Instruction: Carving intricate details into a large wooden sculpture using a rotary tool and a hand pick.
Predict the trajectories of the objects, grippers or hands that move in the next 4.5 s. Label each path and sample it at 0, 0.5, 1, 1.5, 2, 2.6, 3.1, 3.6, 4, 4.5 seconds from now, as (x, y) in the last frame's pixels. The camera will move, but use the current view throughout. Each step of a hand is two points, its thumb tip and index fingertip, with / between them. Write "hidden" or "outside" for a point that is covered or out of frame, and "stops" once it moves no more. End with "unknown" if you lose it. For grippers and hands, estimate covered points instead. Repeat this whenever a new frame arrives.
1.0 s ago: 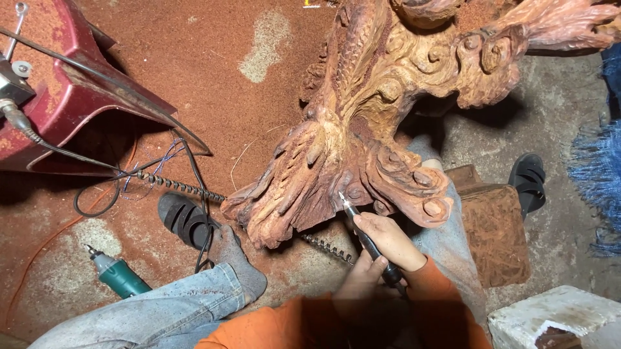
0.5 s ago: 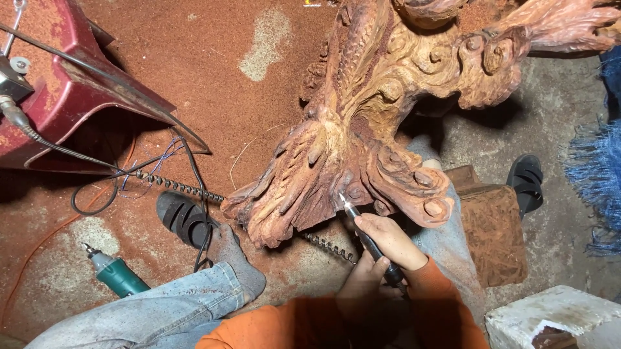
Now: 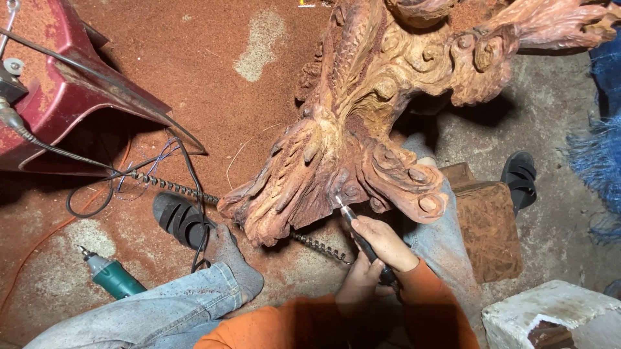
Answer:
black rotary carving handpiece: (365, 244) (342, 249) (339, 248) (340, 249) (341, 246) (341, 247) (342, 243) stops
left hand: (382, 263)/(381, 245) (348, 262)/(352, 256) (342, 259)/(348, 255) (344, 263)/(348, 259) (345, 260)/(350, 257) (346, 263)/(350, 268) (344, 255)/(350, 262) (349, 254)/(355, 259) (349, 256)/(357, 264) (347, 252)/(355, 265)
right hand: (356, 223)/(354, 236) (341, 226)/(336, 240) (341, 224)/(338, 237) (343, 225)/(339, 237) (347, 223)/(340, 235) (347, 220)/(341, 234) (345, 214)/(344, 224) (343, 215)/(341, 218) (340, 218)/(341, 227) (348, 208)/(347, 210)

